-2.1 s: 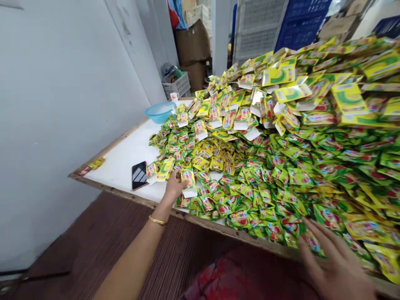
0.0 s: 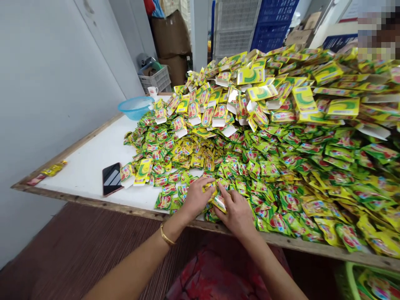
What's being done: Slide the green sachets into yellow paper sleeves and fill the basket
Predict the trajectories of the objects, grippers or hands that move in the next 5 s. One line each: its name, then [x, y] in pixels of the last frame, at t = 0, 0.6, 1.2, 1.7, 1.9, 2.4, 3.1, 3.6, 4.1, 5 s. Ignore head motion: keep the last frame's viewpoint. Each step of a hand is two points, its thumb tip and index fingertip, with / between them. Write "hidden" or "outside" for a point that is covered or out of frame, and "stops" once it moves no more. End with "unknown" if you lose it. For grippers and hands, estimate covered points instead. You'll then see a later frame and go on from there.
yellow paper sleeve with white flap: [219, 202] [218, 203] [217, 204] [217, 204] [217, 203] [217, 203] [218, 203] [324, 234] hidden hidden
left hand: [212, 188]/[217, 181] [211, 191]/[218, 191] [212, 191]/[218, 193] [207, 196]/[216, 189] [210, 195]/[218, 189] [210, 193]/[209, 195] [220, 195]/[217, 197] unknown
right hand: [215, 203]/[219, 184] [214, 207]/[219, 187] [214, 208]/[217, 188] [214, 207]/[217, 188] [214, 207]/[217, 188] [214, 206]/[219, 186] [209, 210]/[216, 187] [306, 238]/[323, 223] [314, 243]/[316, 226] [240, 209]/[238, 200]

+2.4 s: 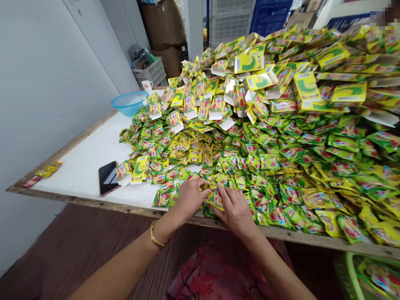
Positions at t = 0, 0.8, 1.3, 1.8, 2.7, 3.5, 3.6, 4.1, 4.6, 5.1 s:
yellow paper sleeve with white flap: [216, 200] [214, 198] [309, 223] hidden hidden hidden hidden hidden hidden hidden
yellow paper sleeve with white flap: hidden hidden hidden hidden [200, 128] [200, 128] [200, 128] [239, 181] [243, 196] [224, 195]
yellow-green sachet: hidden hidden hidden hidden hidden hidden [189, 181] [189, 180] [192, 180] [212, 177]
left hand: [209, 189]/[208, 191] [219, 191]/[216, 193] unknown
right hand: [213, 203]/[217, 182] [208, 206]/[215, 183] [308, 232]/[326, 217] [316, 236]/[318, 219] [240, 204]/[238, 195] [216, 139]/[215, 131] [210, 135]/[207, 127] [226, 156]/[226, 162] [235, 198]/[245, 180] [223, 202]/[225, 184]

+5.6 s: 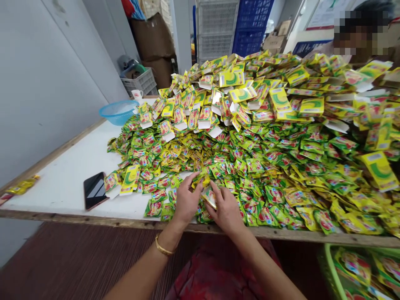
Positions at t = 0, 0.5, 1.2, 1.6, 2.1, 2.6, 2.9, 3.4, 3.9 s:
yellow-green sachet: [201, 180] [203, 184] [199, 190] [201, 191] [199, 190] [203, 187] stops
left hand: [200, 183]/[199, 173] [204, 188]/[203, 180] [203, 190]/[206, 186] [206, 192]/[208, 191] [204, 190]/[206, 191] [208, 189]/[204, 191] [204, 193]/[197, 197] [203, 190]/[201, 192] [202, 195]/[196, 199]

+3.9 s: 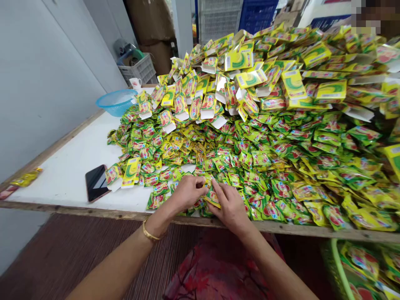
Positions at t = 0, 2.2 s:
left hand: [204, 189]/[198, 194] [203, 163]/[202, 165]
right hand: [208, 200]/[211, 180] [238, 201]/[235, 190]

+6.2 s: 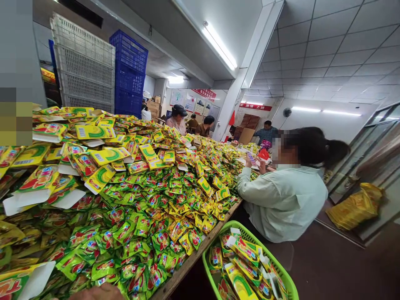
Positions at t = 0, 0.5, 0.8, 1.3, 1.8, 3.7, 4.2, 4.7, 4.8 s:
yellow paper sleeve with white flap: [24, 282] [24, 282] [24, 282] [24, 282] [24, 282] [24, 282] [0, 297] [134, 259] [136, 273]

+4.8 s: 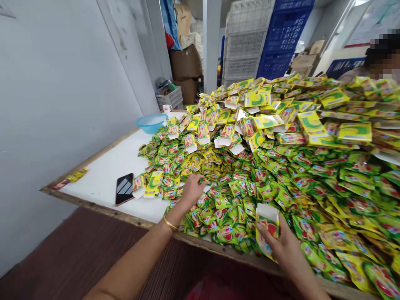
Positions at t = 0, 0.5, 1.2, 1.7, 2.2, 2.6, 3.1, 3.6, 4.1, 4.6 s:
yellow paper sleeve with white flap: [267, 228] [257, 220] [258, 221] [253, 219] [248, 219] [248, 218] [242, 222] [240, 222] [241, 227] [242, 228]
yellow-green sachet: hidden hidden hidden [221, 205] [225, 201] [228, 197] [241, 205] [234, 210] [235, 216] [238, 215]
left hand: [206, 182]/[206, 180] [188, 171]/[188, 175] [187, 168]/[189, 172] [219, 195]/[217, 199] unknown
right hand: [258, 221]/[264, 212] [250, 223]/[260, 205] [253, 223]/[259, 208] [253, 228]/[261, 208] [246, 232]/[252, 207] [247, 231]/[252, 206] [237, 225]/[244, 203] [238, 227]/[243, 203] [235, 229]/[246, 205] [236, 230]/[249, 207]

